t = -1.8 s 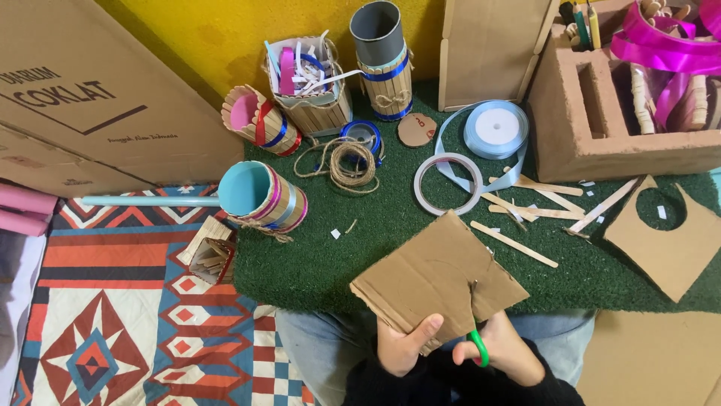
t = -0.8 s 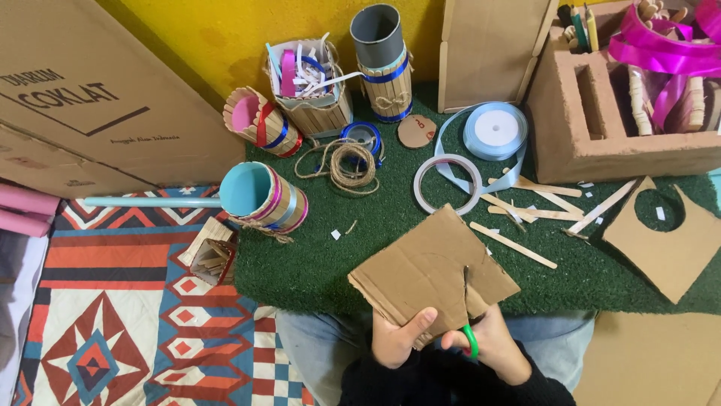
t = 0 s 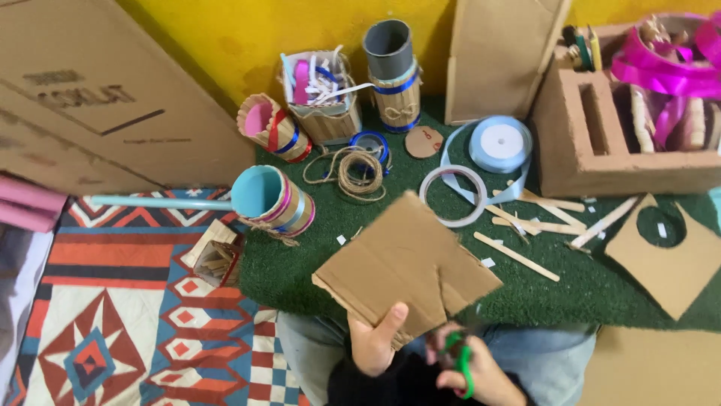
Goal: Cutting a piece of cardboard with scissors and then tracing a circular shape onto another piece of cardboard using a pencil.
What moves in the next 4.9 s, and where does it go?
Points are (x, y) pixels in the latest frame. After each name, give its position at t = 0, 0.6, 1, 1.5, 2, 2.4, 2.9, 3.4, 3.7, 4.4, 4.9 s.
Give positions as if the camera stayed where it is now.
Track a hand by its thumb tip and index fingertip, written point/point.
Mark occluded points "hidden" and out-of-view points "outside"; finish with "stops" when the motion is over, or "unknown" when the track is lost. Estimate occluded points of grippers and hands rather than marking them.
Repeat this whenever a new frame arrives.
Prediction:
brown rectangular cardboard piece: (407, 268) (422, 279) (426, 269) (399, 258) (415, 264) (421, 272) (420, 272) (423, 271) stops
green-handled scissors: (463, 344) (520, 323) (521, 313) (512, 322) (449, 309) (459, 302) (459, 305) (459, 304) (460, 303) (465, 301) (468, 297)
left hand: (402, 305)/(374, 271) (413, 311)/(405, 280) (426, 344)/(417, 292) (401, 287)/(393, 259) (408, 291)/(408, 271) (423, 298)/(406, 278) (422, 297)/(408, 276) (422, 297)/(406, 273) (425, 298)/(404, 274) (432, 298)/(405, 273) (433, 298)/(412, 275)
right hand: (440, 384)/(439, 351) (478, 304)/(496, 288) (463, 292)/(482, 297) (475, 350)/(485, 292) (438, 359)/(434, 328) (450, 348)/(447, 321) (445, 361)/(432, 309) (443, 359)/(441, 322) (442, 351)/(444, 324) (447, 348)/(457, 329) (445, 341)/(461, 327)

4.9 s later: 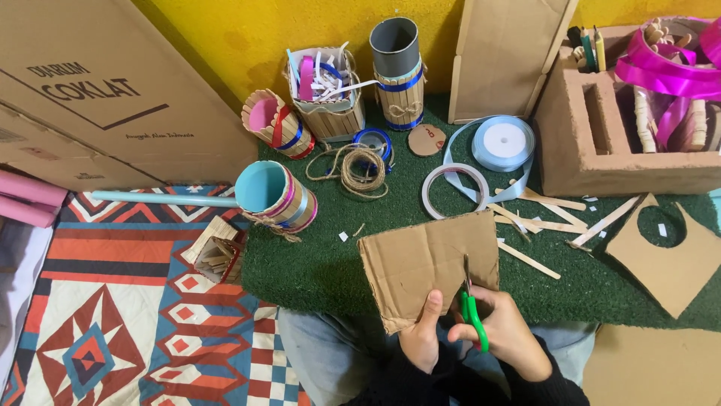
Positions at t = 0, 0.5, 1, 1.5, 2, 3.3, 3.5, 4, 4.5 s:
brown rectangular cardboard piece: (429, 268) (428, 267) (425, 267) (419, 267) (425, 269) (420, 258) (422, 253) (414, 245) (423, 252)
green-handled scissors: (469, 292) (469, 289) (463, 291) (456, 292) (461, 291) (494, 291) (497, 290) (466, 317) (455, 301)
left hand: (434, 293)/(413, 270) (434, 293)/(406, 270) (431, 293)/(399, 271) (431, 288)/(407, 268) (433, 286)/(406, 261) (418, 286)/(396, 261) (420, 286)/(406, 261) (414, 275)/(392, 246) (422, 281)/(391, 252)
right hand: (446, 335)/(462, 321) (449, 332)/(456, 314) (446, 333)/(451, 315) (435, 332)/(448, 318) (457, 337)/(448, 314) (457, 282)/(465, 275) (456, 282)/(465, 273) (460, 370)/(452, 332) (445, 345)/(436, 315)

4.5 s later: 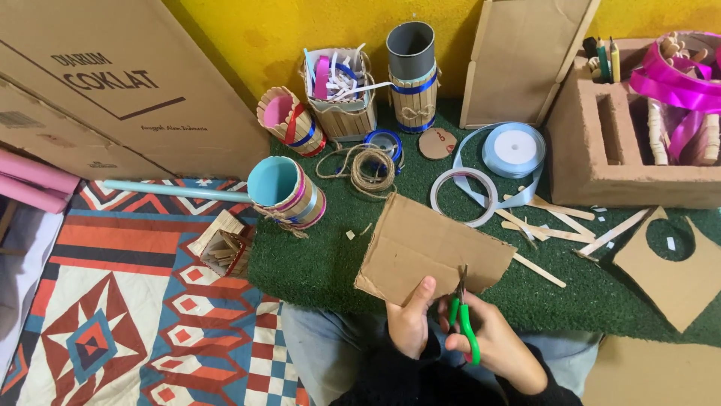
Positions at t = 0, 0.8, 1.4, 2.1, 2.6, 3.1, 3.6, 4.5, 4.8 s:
green-handled scissors: (462, 302) (470, 296) (472, 293) (474, 291) (453, 298) (457, 295) (461, 291) stops
left hand: (429, 281)/(399, 251) (440, 282)/(414, 254) (441, 281)/(421, 251) (440, 284)/(426, 256) (435, 280)/(418, 263) (442, 275)/(432, 311) (445, 274)/(435, 302) (444, 280)/(434, 258) (439, 278)/(424, 254)
right hand: (450, 344)/(442, 315) (454, 339)/(455, 317) (456, 333)/(459, 314) (465, 335)/(457, 309) (432, 338)/(440, 324) (453, 342)/(437, 318) (454, 337)/(441, 311) (454, 336)/(450, 307) (440, 331)/(451, 315)

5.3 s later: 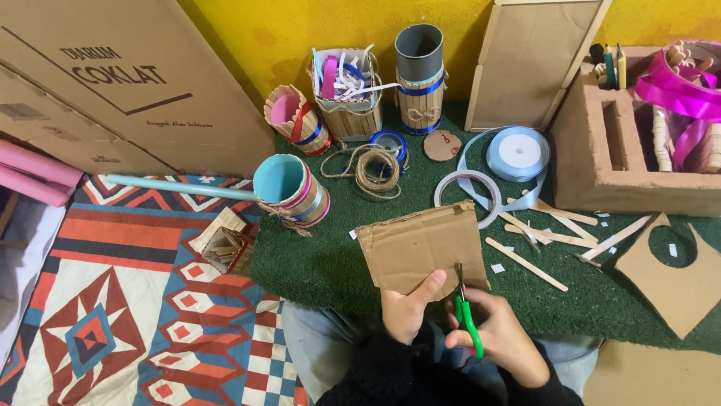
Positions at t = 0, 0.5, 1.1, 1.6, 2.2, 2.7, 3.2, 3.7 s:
brown rectangular cardboard piece: (422, 250) (427, 252) (432, 254) (432, 251) (437, 249) (445, 249) (445, 245) (451, 241)
green-handled scissors: (462, 298) (466, 296) (466, 292) (459, 295) (463, 293) (469, 293) (468, 291) (473, 286)
left hand: (440, 273)/(420, 246) (444, 275)/(429, 248) (444, 276)/(430, 248) (441, 272)/(423, 258) (447, 274)/(426, 256) (450, 274)/(435, 260) (450, 272)/(437, 258) (458, 272)/(447, 259)
right hand: (446, 344)/(452, 318) (449, 339)/(456, 316) (444, 332)/(465, 321) (439, 338)/(448, 313) (444, 334)/(461, 320) (461, 337)/(462, 317) (452, 333)/(461, 318) (455, 326)/(466, 310)

